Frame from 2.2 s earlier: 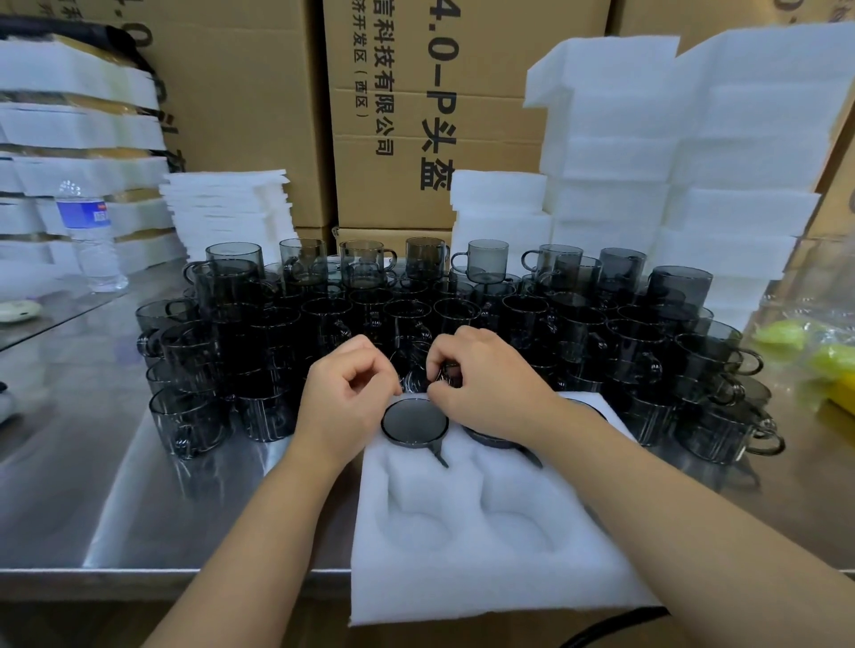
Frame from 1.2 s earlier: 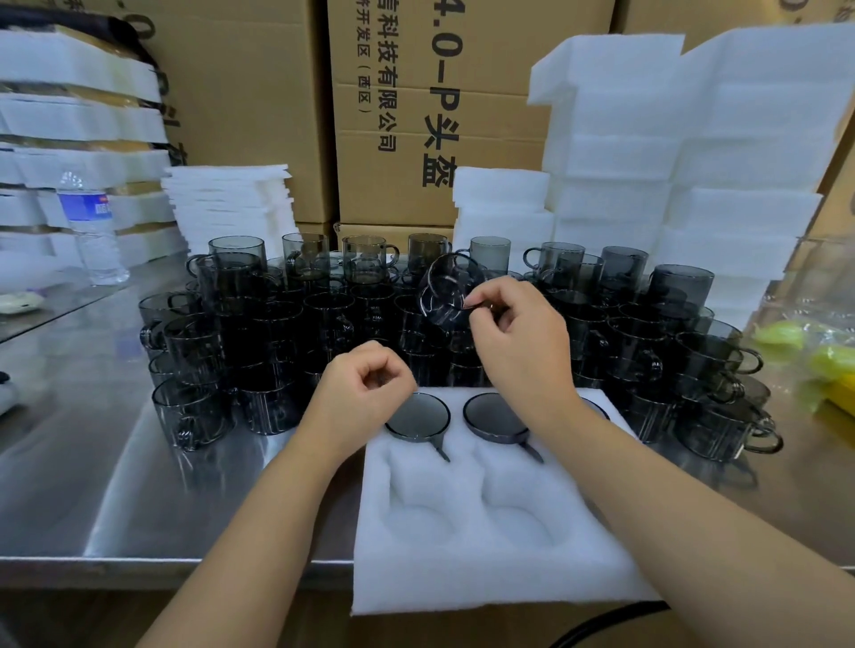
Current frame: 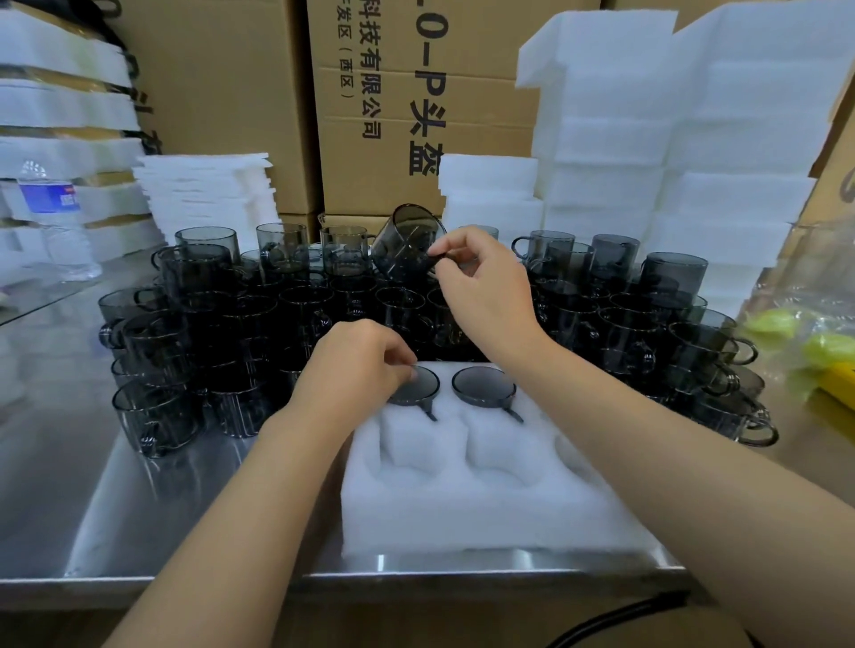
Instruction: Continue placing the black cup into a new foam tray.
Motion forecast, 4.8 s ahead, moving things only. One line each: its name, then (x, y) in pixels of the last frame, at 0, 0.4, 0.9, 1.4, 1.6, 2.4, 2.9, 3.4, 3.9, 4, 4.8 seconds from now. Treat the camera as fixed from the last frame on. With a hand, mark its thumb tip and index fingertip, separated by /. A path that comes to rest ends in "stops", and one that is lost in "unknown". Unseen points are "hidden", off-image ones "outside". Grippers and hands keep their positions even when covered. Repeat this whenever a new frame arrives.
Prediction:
black glass cup: (407, 243) (430, 261) (429, 286) (431, 282) (431, 285) (448, 303) (458, 316) (450, 345) (402, 403) (397, 417) (403, 432)
left hand: (414, 366)/(417, 358) (415, 359)/(417, 356) (387, 320)/(399, 309) (408, 263)/(439, 279) (398, 273)/(431, 268) (396, 280)/(438, 287) (459, 368)/(449, 274) (405, 333)/(411, 298) (391, 359)/(401, 339) (393, 369)/(407, 343) (378, 398)/(429, 355)
right hand: (441, 261)/(425, 254) (466, 279)/(452, 270) (459, 304)/(446, 293) (449, 313)/(462, 269) (432, 327)/(452, 248) (422, 336)/(452, 272) (455, 291)/(456, 283) (406, 380)/(424, 306) (385, 439)/(371, 351) (389, 445)/(382, 368) (382, 482)/(399, 402)

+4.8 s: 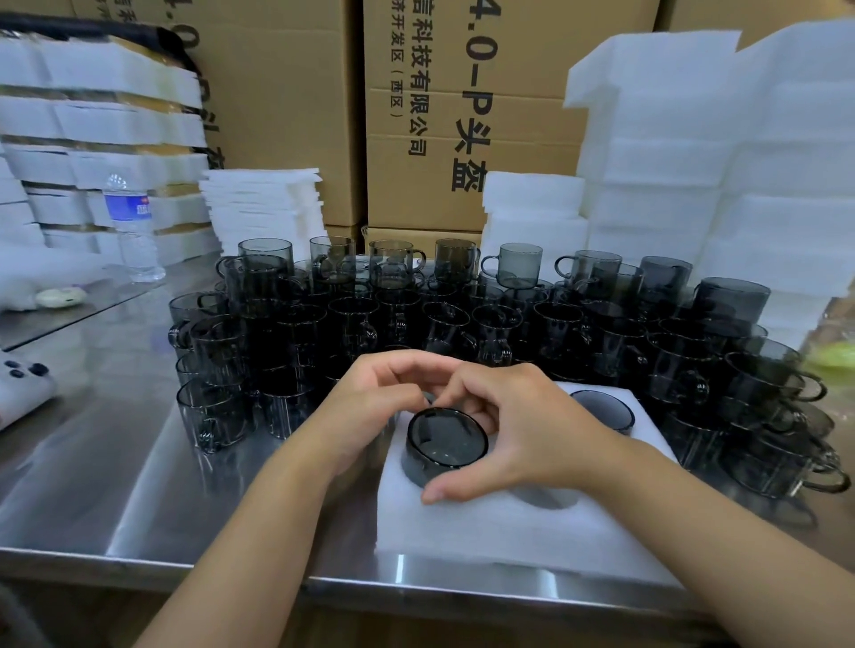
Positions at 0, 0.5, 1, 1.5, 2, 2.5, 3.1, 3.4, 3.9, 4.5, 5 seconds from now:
black glass cup: (442, 327) (442, 327) (442, 327) (450, 329) (445, 318) (466, 347) (458, 353) (455, 353) (458, 354) (458, 353) (465, 355)
left hand: (420, 412)/(473, 373) (417, 416)/(473, 374) (423, 402)/(464, 394) (420, 400)/(462, 395) (423, 402)/(461, 394) (433, 394)/(445, 327) (444, 373)/(457, 332) (445, 375)/(457, 331) (439, 366)/(454, 337) (429, 362)/(458, 340) (438, 358)/(459, 340)
right hand: (423, 497)/(442, 418) (416, 491)/(424, 439) (429, 417)/(433, 430) (437, 333)/(440, 305) (446, 311)/(450, 300) (458, 357)/(475, 352) (436, 388)/(458, 312) (446, 387)/(450, 314) (442, 386)/(451, 314) (441, 380)/(454, 313) (437, 386)/(441, 308)

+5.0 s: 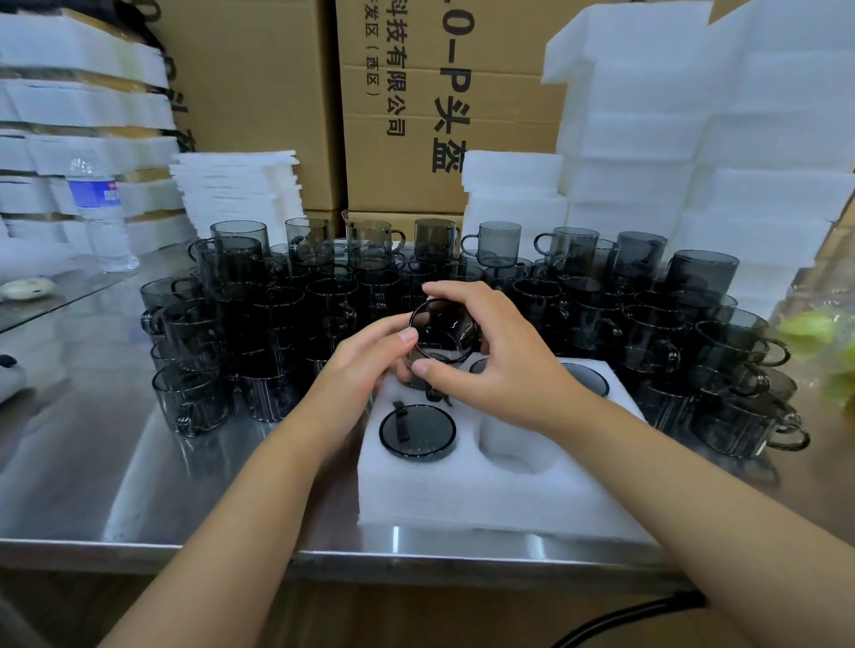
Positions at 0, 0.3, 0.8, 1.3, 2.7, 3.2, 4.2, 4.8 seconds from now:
black glass cup: (444, 331) (466, 336) (512, 376) (514, 422) (520, 433) stops
black glass cup: (474, 308) (474, 308) (474, 308) (474, 308) (477, 312) (489, 278) (502, 278) (487, 289)
left hand: (415, 334)/(437, 317) (419, 341)/(442, 324) (419, 350)/(445, 337) (418, 354)/(444, 341) (422, 354)/(446, 341) (437, 360)/(455, 362) (476, 245)/(495, 277) (458, 246)/(488, 284)
right hand: (415, 361)/(418, 285) (451, 312)/(455, 289) (475, 363)/(489, 337) (491, 413)/(493, 386) (506, 317)/(476, 281) (473, 299)/(484, 299) (482, 307)/(512, 237) (456, 321)/(491, 253)

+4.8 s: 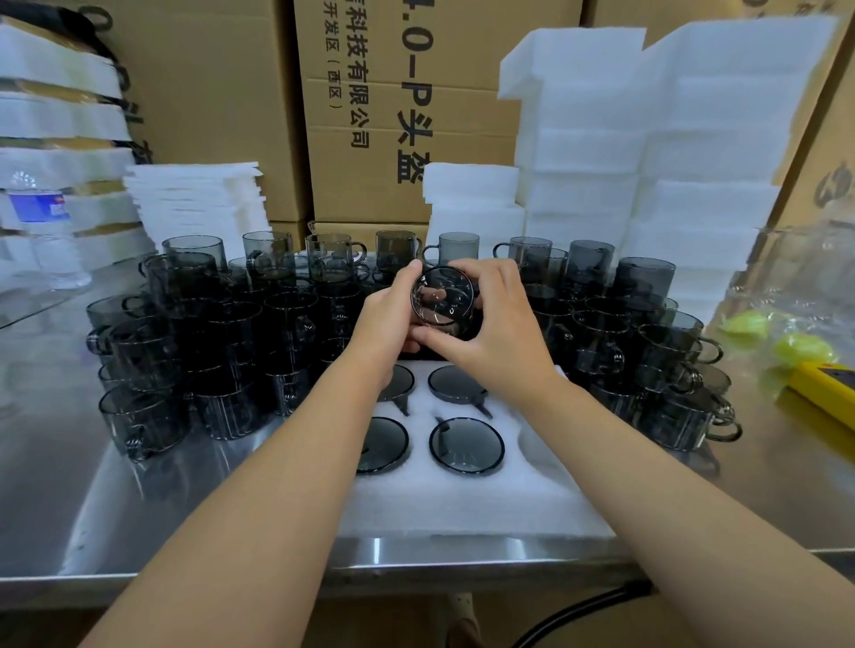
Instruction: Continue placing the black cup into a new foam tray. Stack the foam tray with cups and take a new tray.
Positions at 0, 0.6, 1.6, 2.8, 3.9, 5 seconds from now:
white foam tray: (461, 448) (461, 448) (461, 448) (461, 448) (465, 418) (330, 201)
black glass cup: (444, 298) (447, 303) (475, 305) (558, 449) (372, 230) (372, 230)
left hand: (415, 257)/(445, 293) (414, 255)/(441, 289) (427, 260)/(437, 314) (440, 283)/(447, 324) (366, 427)/(319, 451) (278, 199)/(284, 193)
right hand: (413, 330)/(446, 264) (417, 327)/(447, 260) (484, 275)/(495, 304) (549, 428)/(530, 378) (566, 586)/(544, 396) (362, 224)/(384, 205)

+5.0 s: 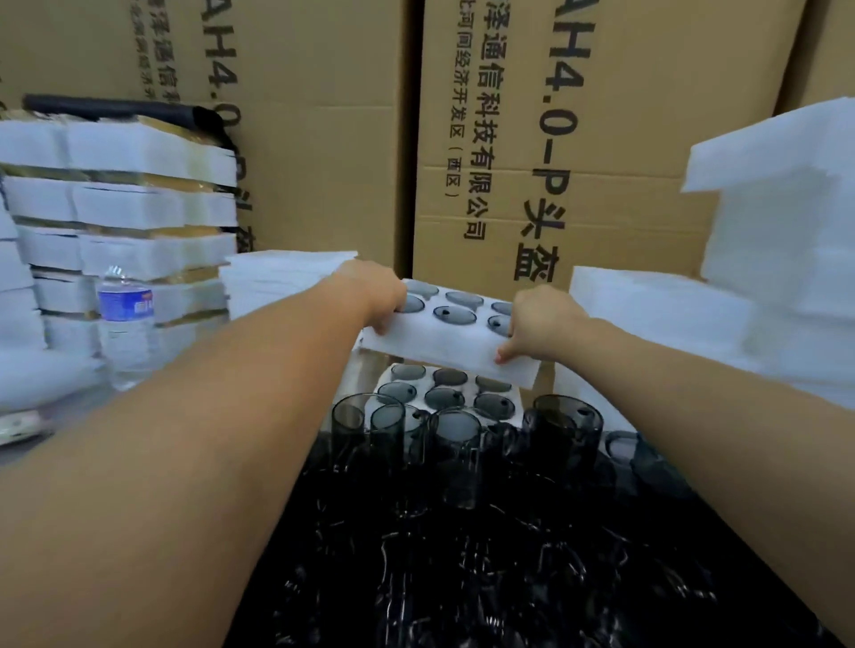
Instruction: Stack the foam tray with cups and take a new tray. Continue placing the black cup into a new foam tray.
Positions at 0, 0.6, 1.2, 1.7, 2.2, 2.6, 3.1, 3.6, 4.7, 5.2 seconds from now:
white foam tray: (452, 330) (458, 375) stops
white foam tray: (655, 310) (655, 310) (594, 230) outside outside outside hidden outside hidden hidden
left hand: (381, 318)/(387, 308) (405, 325)/(388, 336) (451, 135)/(477, 111) (618, 644)/(629, 455) unknown
right hand: (490, 360)/(528, 340) (592, 236)/(623, 215) (772, 200)/(734, 239) unknown

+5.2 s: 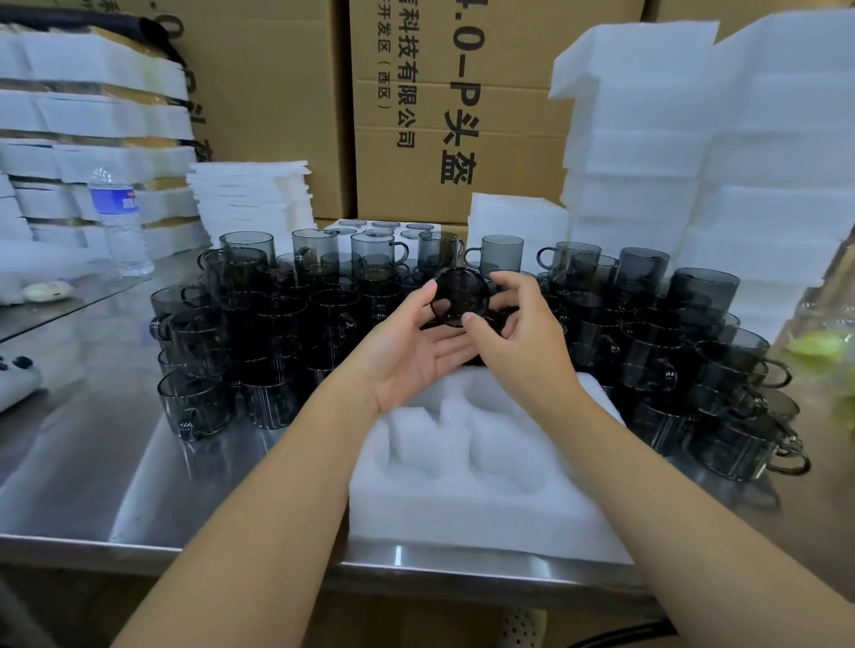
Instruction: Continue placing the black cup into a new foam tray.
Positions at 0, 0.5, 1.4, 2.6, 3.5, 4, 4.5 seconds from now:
black glass cup: (460, 297) (459, 308) (433, 362) (422, 377) (421, 389) stops
left hand: (440, 282)/(457, 303) (444, 282)/(470, 300) (420, 302)/(449, 336) (426, 330)/(440, 358) (426, 345)/(447, 345) (432, 350)/(449, 348) (437, 355)/(446, 350)
right hand: (467, 313)/(488, 270) (446, 337)/(465, 265) (409, 375)/(416, 322) (404, 376)/(414, 350) (403, 401)/(426, 385) (404, 394)/(429, 400) (538, 304)/(540, 291)

